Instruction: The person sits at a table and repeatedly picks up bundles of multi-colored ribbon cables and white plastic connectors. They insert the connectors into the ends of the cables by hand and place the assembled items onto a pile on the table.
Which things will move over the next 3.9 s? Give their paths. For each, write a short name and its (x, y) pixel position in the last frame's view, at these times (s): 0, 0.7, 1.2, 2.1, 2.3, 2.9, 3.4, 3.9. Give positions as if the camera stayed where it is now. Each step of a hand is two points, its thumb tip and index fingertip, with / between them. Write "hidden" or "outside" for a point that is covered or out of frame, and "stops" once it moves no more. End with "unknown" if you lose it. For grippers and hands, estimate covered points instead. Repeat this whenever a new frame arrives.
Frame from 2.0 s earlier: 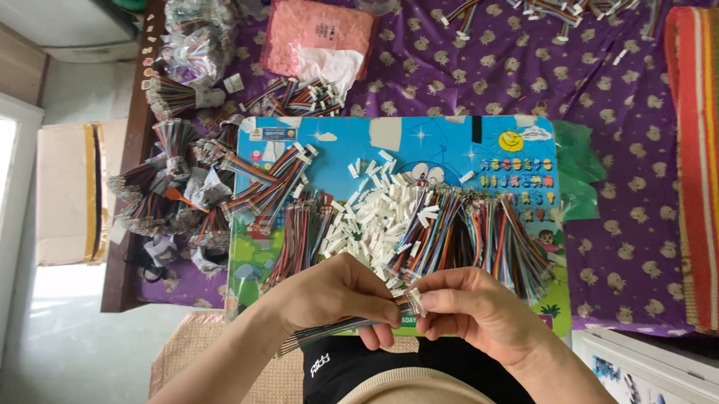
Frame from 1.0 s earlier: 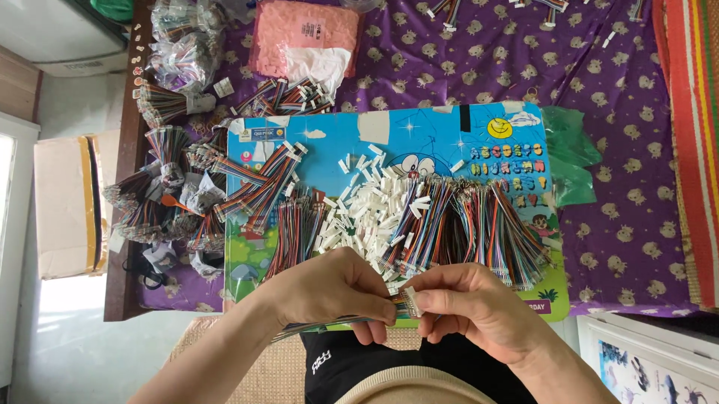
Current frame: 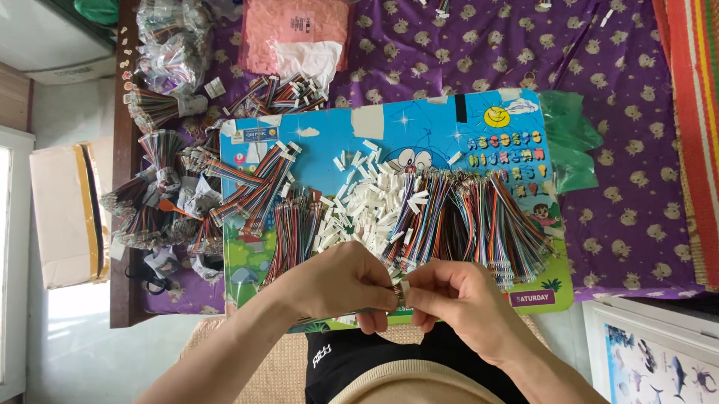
multi-colored ribbon cable: (333, 314) (314, 298) (243, 185) (233, 188) stops
white plastic connector: (406, 293) (397, 274) (278, 185) stops
multi-colored ribbon cable: hidden hidden hidden (293, 252) (293, 255) (320, 253) (336, 237) (329, 257)
handful of white plastic connectors: hidden hidden (370, 188) (381, 206) (386, 210) (381, 266) (403, 291) (423, 302)
left hand: (397, 303)/(389, 318) (389, 285)/(372, 304) (279, 170)/(277, 167) (296, 272)/(296, 297) (291, 277)/(301, 282) (309, 290)/(316, 269) (363, 272)/(365, 283) (325, 219)/(339, 219)
right hand: (402, 295)/(401, 296) (403, 278)/(396, 270) (332, 204)/(348, 173) (380, 171)/(365, 189) (391, 178)/(372, 189) (350, 250)/(339, 256) (366, 297)/(363, 305) (382, 312)/(368, 312)

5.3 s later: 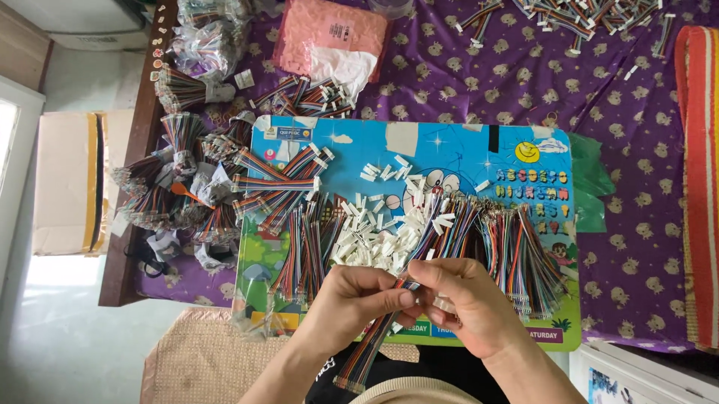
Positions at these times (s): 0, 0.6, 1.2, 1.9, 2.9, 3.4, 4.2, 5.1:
multi-colored ribbon cable: (375, 330) (377, 324) (371, 317) (362, 314) (341, 329) (340, 331) (338, 332) (339, 326)
handful of white plastic connectors: (444, 302) (442, 298) (446, 304) (429, 293) (440, 310) (452, 312) (449, 312) (445, 301)
left hand: (411, 300)/(416, 302) (413, 291)/(417, 304) (404, 286)/(410, 299) (392, 291)/(404, 294) (396, 324)/(397, 335) (397, 324)/(391, 338) (394, 325)/(383, 337) (396, 315)/(382, 331)
right hand: (414, 268)/(411, 285) (407, 267)/(409, 294) (422, 271)/(402, 275) (423, 266)/(392, 253) (411, 314)/(403, 300) (419, 312)/(412, 304) (413, 316)/(409, 308) (403, 306)/(403, 302)

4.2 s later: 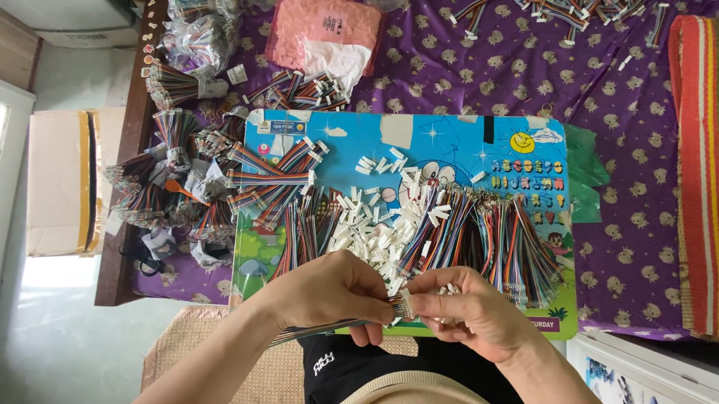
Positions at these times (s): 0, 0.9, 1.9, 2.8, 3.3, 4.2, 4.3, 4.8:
multi-colored ribbon cable: (337, 323) (337, 318) (328, 303) (322, 298) (281, 182) stops
handful of white plastic connectors: (448, 303) (444, 292) (438, 287) (437, 283) (452, 273) (419, 299) (425, 298) (436, 308)
white plastic connector: (407, 303) (404, 295) (402, 282) (398, 276) (323, 172) (319, 159) stops
multi-colored ribbon cable: hidden hidden hidden hidden hidden (359, 243) (366, 240) (361, 263)
left hand: (393, 316)/(383, 328) (395, 306)/(381, 323) (388, 292)/(379, 316) (389, 279)/(371, 297) (319, 185)/(316, 170) (379, 290)/(394, 287) (387, 287)/(401, 279) (347, 228)/(363, 235)
right hand: (413, 307)/(408, 299) (402, 298)/(402, 295) (399, 290)/(394, 291) (399, 288)/(397, 277) (446, 228)/(422, 249) (382, 298)/(380, 305) (390, 299)/(386, 304) (400, 320)/(398, 324)

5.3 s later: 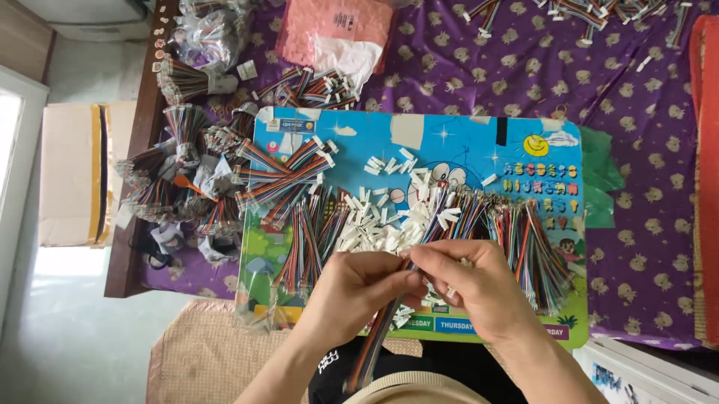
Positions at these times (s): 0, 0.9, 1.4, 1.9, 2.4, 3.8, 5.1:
handful of white plastic connectors: (447, 287) (448, 282) (440, 285) (440, 290) (444, 303) (460, 294) (460, 290)
multi-colored ribbon cable: (380, 323) (373, 319) (362, 308) (364, 316) (357, 309) (344, 311) (346, 310)
white plastic connector: hidden hidden hidden (414, 266) (414, 285) (417, 297) (416, 297)
left hand: (418, 279)/(424, 284) (415, 273)/(421, 281) (393, 285)/(402, 290) (402, 298)/(410, 304) (403, 295)/(409, 301) (402, 307)/(397, 321) (406, 304)/(399, 317)
right hand: (418, 256)/(405, 259) (408, 260)/(399, 257) (429, 262)/(403, 253) (420, 264)/(397, 250) (417, 297)/(412, 281) (429, 297)/(417, 289) (416, 299)/(415, 293)

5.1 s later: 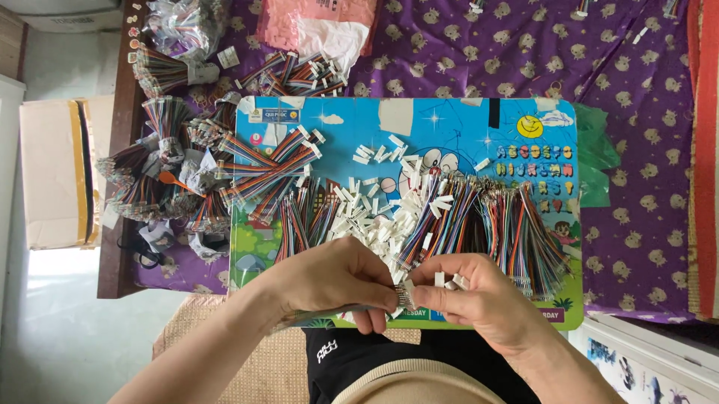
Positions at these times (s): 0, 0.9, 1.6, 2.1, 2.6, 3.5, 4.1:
handful of white plastic connectors: (453, 284) (447, 287) (447, 283) (445, 273) (435, 275) (440, 275) (442, 277)
multi-colored ribbon cable: (337, 311) (332, 310) (327, 305) (324, 301) stops
white plastic connector: (409, 293) (405, 293) (404, 284) (404, 273) (397, 272) (402, 273) (405, 276)
left hand: (397, 303)/(391, 316) (389, 297)/(387, 309) (383, 288)/(379, 315) (385, 285)/(371, 306) (383, 281)/(374, 303) (383, 285)/(379, 286) (390, 285)/(386, 288)
right hand: (408, 295)/(408, 289) (403, 293)/(397, 289) (405, 288)/(399, 280) (410, 280)/(406, 271) (401, 281)/(398, 270) (408, 275)/(405, 268) (411, 276)/(405, 271)

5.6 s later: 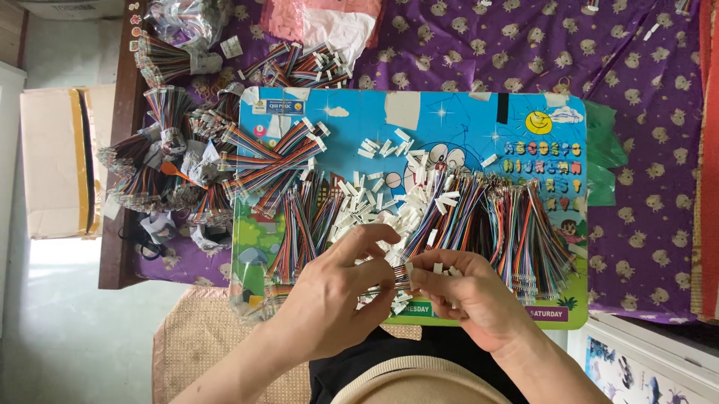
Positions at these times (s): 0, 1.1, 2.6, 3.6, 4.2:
handful of white plastic connectors: (446, 274) (451, 272) (419, 295) (450, 267) (445, 268)
multi-colored ribbon cable: (326, 290) (329, 288) (263, 168) stops
white plastic connector: (409, 273) (413, 270) (309, 139) stops
multi-colored ribbon cable: hidden hidden (356, 222) (369, 297) (364, 290)
left hand: (391, 284)/(386, 289) (393, 281)/(380, 293) (356, 289)/(343, 232) (412, 263)/(422, 270) (402, 255)/(410, 258)
right hand: (415, 275)/(408, 264) (415, 281)/(409, 270) (383, 281)/(393, 294) (418, 229)/(420, 267) (433, 222)/(400, 230)

